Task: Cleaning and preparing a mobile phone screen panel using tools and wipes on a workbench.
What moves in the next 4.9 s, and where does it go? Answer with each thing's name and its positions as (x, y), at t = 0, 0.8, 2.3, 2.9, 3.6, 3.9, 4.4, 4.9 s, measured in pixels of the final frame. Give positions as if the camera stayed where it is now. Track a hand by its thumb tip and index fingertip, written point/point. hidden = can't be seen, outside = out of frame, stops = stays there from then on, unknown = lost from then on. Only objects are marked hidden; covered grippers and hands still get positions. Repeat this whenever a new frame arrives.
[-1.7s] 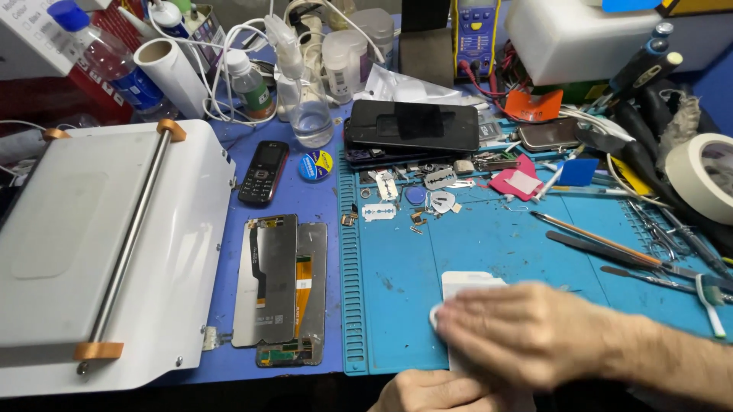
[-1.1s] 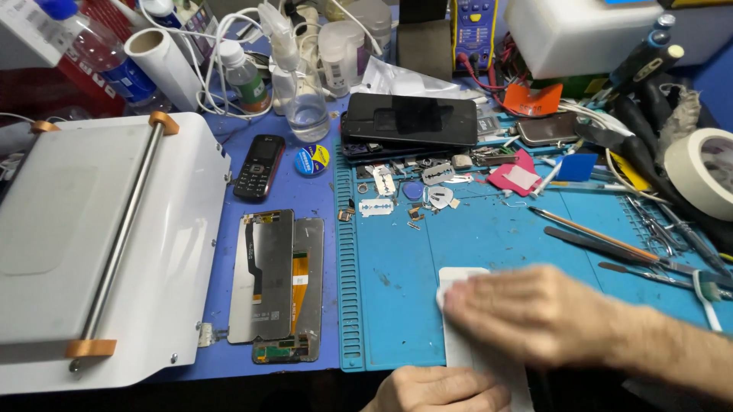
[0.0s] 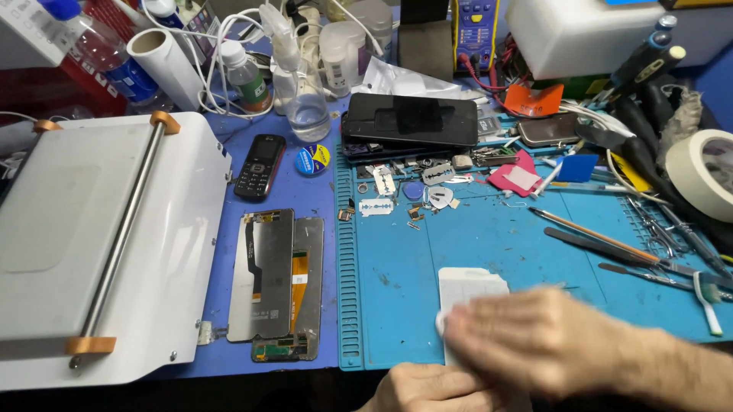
small white plastic scraper with camera holes: (448, 323) (460, 305) (475, 338) (481, 346) (506, 285) (491, 360) (503, 290) (492, 347)
left hand: (498, 407)/(498, 400) (495, 405)/(490, 399) (496, 409)/(501, 398) outside/(502, 394) outside/(503, 406) outside/(500, 398) outside/(498, 398) outside/(496, 399)
right hand: (482, 330)/(454, 305) (496, 326)/(463, 301) (516, 354)/(480, 324) (514, 365)/(484, 333) (537, 372)/(499, 338) (530, 382)/(497, 347) (547, 376)/(502, 337) (540, 376)/(501, 336)

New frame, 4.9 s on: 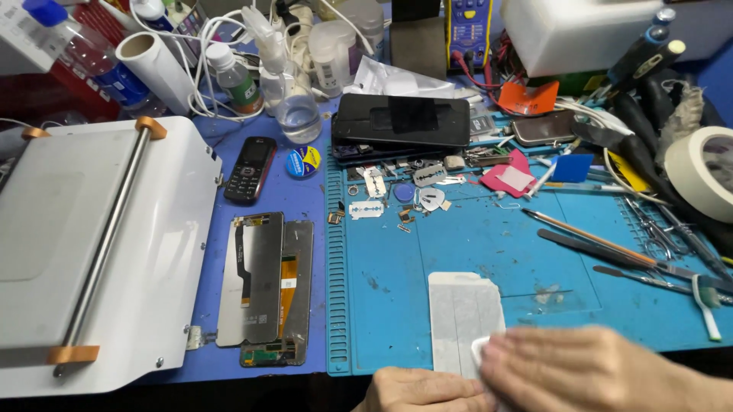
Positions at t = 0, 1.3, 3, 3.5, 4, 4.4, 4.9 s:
phone screen panel covered in white tape: (471, 347) (472, 331) (468, 336) (471, 346) (474, 355) stops
small white plastic scraper with camera holes: (482, 351) (458, 312) (463, 299) (457, 340) (453, 320) (467, 378) (502, 318)
left hand: outside/(487, 404) (493, 399)/outside (492, 397)/outside unknown
right hand: (530, 381)/(492, 341) (500, 339)/(465, 312) (501, 359)/(464, 325) (488, 363)/(459, 342) (479, 343)/(452, 318) (500, 405)/(470, 363) (537, 373)/(498, 344)

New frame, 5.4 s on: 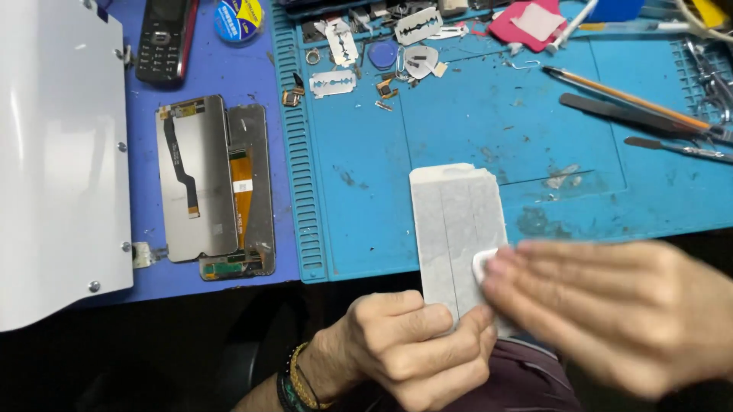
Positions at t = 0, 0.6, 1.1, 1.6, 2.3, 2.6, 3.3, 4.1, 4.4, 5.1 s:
phone screen panel covered in white tape: (464, 252) (464, 244) (464, 259) (480, 261) (388, 197) (521, 230) (462, 224) stops
small white plastic scraper with camera holes: (488, 269) (452, 196) (429, 261) (513, 170) (561, 176) (561, 177) (559, 197) (477, 253) (468, 257) (470, 279)
left hand: (490, 319)/(464, 348) (487, 336)/(461, 362) (465, 327)/(451, 328) (493, 346)/(495, 327) (356, 214)/(389, 186) (483, 217)/(480, 238) (468, 272)/(473, 267) (459, 276)/(461, 283) (452, 272)/(437, 297) (449, 270)/(433, 295)
right hand: (553, 317)/(495, 271) (478, 274)/(447, 246) (465, 291)/(431, 261) (557, 201)/(517, 176) (606, 198)/(580, 178) (591, 191)/(580, 166) (601, 263)/(556, 214) (529, 305)/(481, 264) (524, 291)/(474, 256) (543, 307)/(485, 265)

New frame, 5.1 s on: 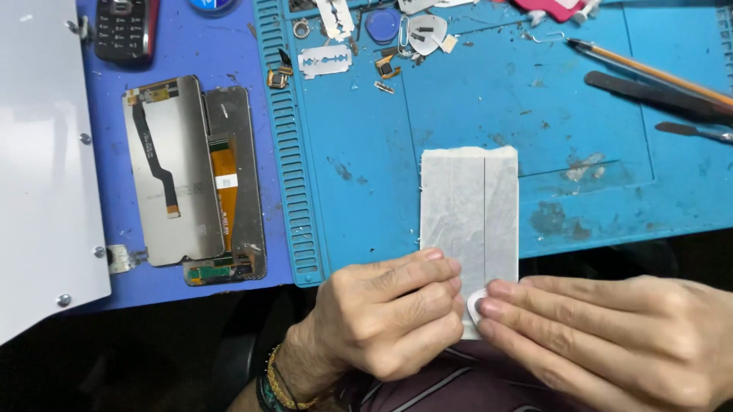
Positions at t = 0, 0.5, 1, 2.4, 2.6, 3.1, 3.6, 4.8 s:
phone screen panel covered in white tape: (470, 241) (472, 252) (472, 263) (466, 261) (467, 264) (468, 266) (469, 266) (467, 260)
small white plastic scraper with camera holes: (481, 308) (500, 219) (510, 171) (494, 253) (490, 293) (485, 228) (464, 276) (441, 271)
left hand: (457, 299)/(437, 320) (464, 303)/(439, 326) (463, 314)/(436, 339) (466, 317)/(464, 323) (466, 318)/(457, 331) (462, 319)/(455, 331) (464, 336)/(443, 352) (466, 343)/(431, 374)
right hand: (566, 349)/(498, 290) (581, 290)/(514, 239) (563, 276)/(503, 234) (555, 320)/(495, 276) (557, 356)/(494, 314) (531, 300)/(481, 263) (533, 329)/(473, 280) (510, 306)/(455, 255)

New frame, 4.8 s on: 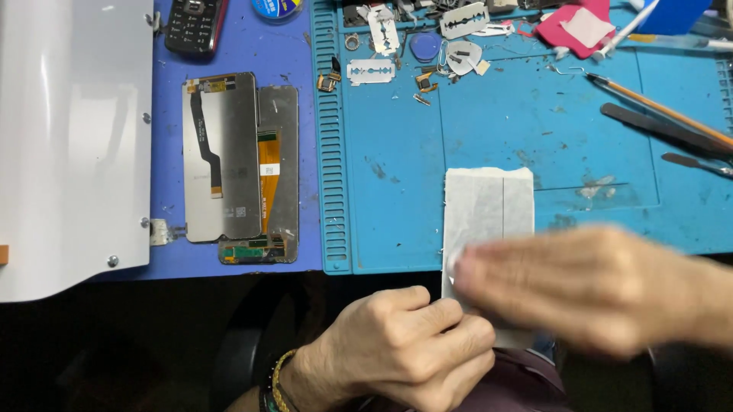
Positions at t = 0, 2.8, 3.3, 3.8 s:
phone screen panel covered in white tape: (488, 256) (503, 259) (495, 343) (504, 187)
small white plastic scraper with camera holes: (460, 269) (572, 182) stops
left hand: (484, 330)/(448, 361) (485, 311)/(458, 346) outside/(482, 404) (331, 253)/(312, 210)

